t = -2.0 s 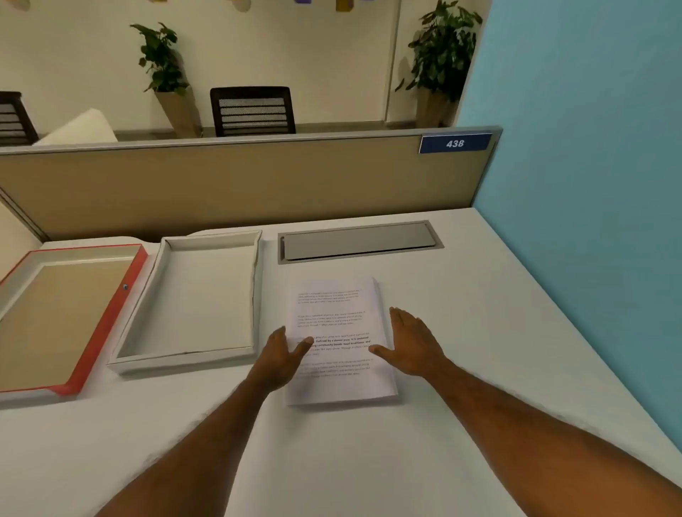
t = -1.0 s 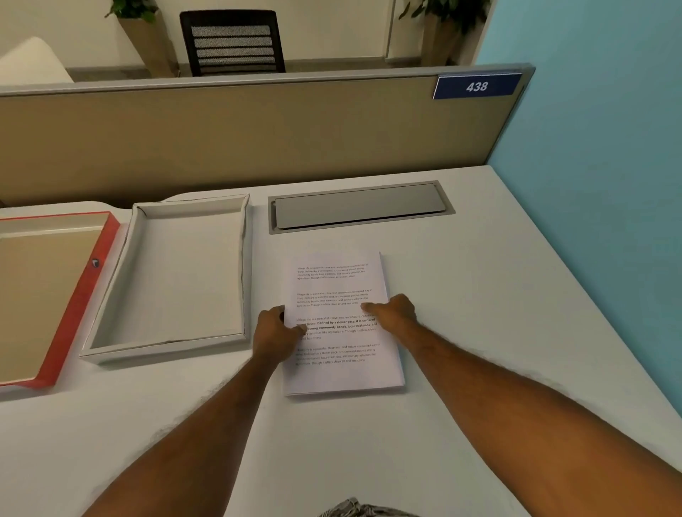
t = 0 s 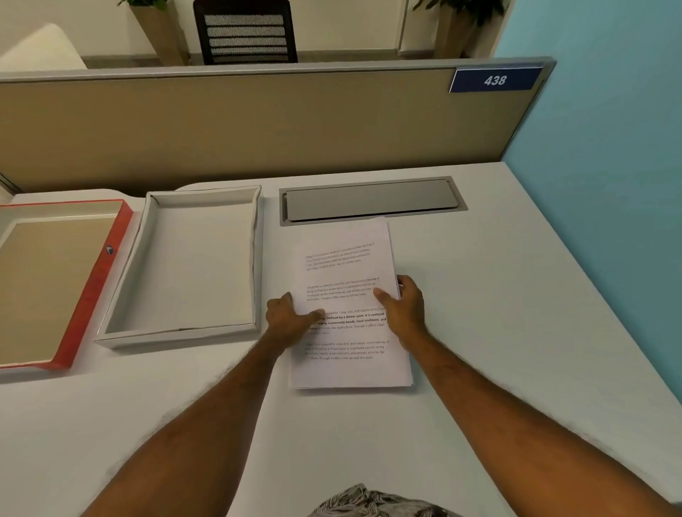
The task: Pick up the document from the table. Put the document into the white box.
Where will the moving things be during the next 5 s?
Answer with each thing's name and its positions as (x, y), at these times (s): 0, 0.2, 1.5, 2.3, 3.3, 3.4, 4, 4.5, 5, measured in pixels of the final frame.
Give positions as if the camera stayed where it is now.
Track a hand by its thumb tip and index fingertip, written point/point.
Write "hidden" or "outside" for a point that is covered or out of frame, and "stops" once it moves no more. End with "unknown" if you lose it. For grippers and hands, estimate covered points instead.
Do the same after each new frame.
stack of printed white paper: (347, 304) (352, 302) (364, 275) (357, 270) (316, 299) (298, 290) (193, 248) (191, 255) (193, 258)
left hand: (325, 313)/(299, 305) (327, 292)/(313, 287) (311, 237)/(308, 225) (312, 281)/(304, 271) (266, 287)/(260, 286) (250, 280)/(243, 279) (146, 239)/(143, 242) (156, 247)/(149, 249) (169, 258)/(155, 261)
right hand: (377, 290)/(387, 282) (385, 293)/(396, 283) (419, 238)/(421, 229) (395, 269)/(402, 258) (352, 274)/(359, 277) (336, 265)/(345, 268) (232, 227)/(240, 229) (227, 246)/(233, 244) (214, 251)/(236, 244)

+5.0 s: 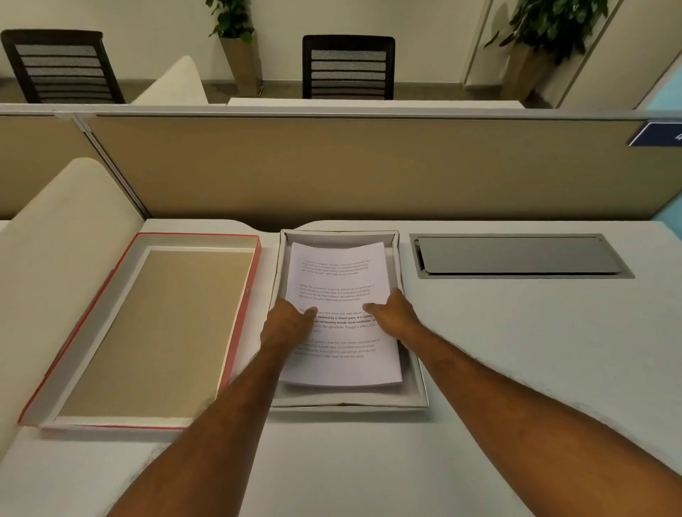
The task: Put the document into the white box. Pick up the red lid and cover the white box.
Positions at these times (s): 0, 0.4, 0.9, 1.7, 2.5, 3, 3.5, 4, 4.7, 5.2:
stack of printed white paper: (340, 311) (343, 323) (323, 366) stops
red box lid: (160, 325) (160, 325) (160, 325) (160, 325) (164, 323) (156, 303) (214, 260) (237, 263) (306, 250) (337, 273)
left hand: (317, 309)/(295, 308) (325, 334)/(300, 316) (300, 393)/(267, 352) (160, 402)/(109, 383) (103, 410)/(19, 413) (112, 385)/(24, 371) (188, 391)/(116, 357) (57, 345)/(118, 324) (224, 317)/(239, 310) (256, 292)/(275, 296)
right hand: (366, 306)/(382, 297) (362, 323)/(371, 306) (330, 384)/(352, 343) (169, 414)/(204, 362) (179, 435)/(207, 369) (179, 364)/(212, 327) (73, 291)/(172, 266) (259, 268)/(287, 246) (392, 275)/(389, 271) (419, 307)/(415, 291)

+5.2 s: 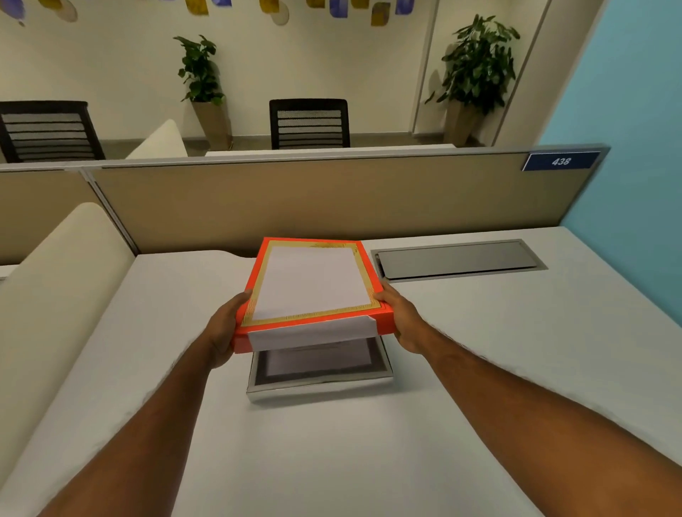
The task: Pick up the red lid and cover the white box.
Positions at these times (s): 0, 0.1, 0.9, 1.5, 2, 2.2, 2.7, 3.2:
red box lid: (311, 281) (311, 283) (316, 306) (316, 313) stops
left hand: (246, 292)/(261, 296) (249, 296)/(262, 299) (272, 345)/(258, 326) (279, 368)/(255, 341) (279, 319)/(255, 301) (291, 293)/(276, 279) (296, 291)/(280, 276) (306, 293)/(289, 277)
right hand: (375, 292)/(372, 283) (373, 297)/(371, 287) (376, 351)/(376, 328) (375, 363)/(382, 339) (362, 310)/(374, 290) (347, 290)/(355, 272) (344, 277)/(355, 263) (353, 300)/(361, 276)

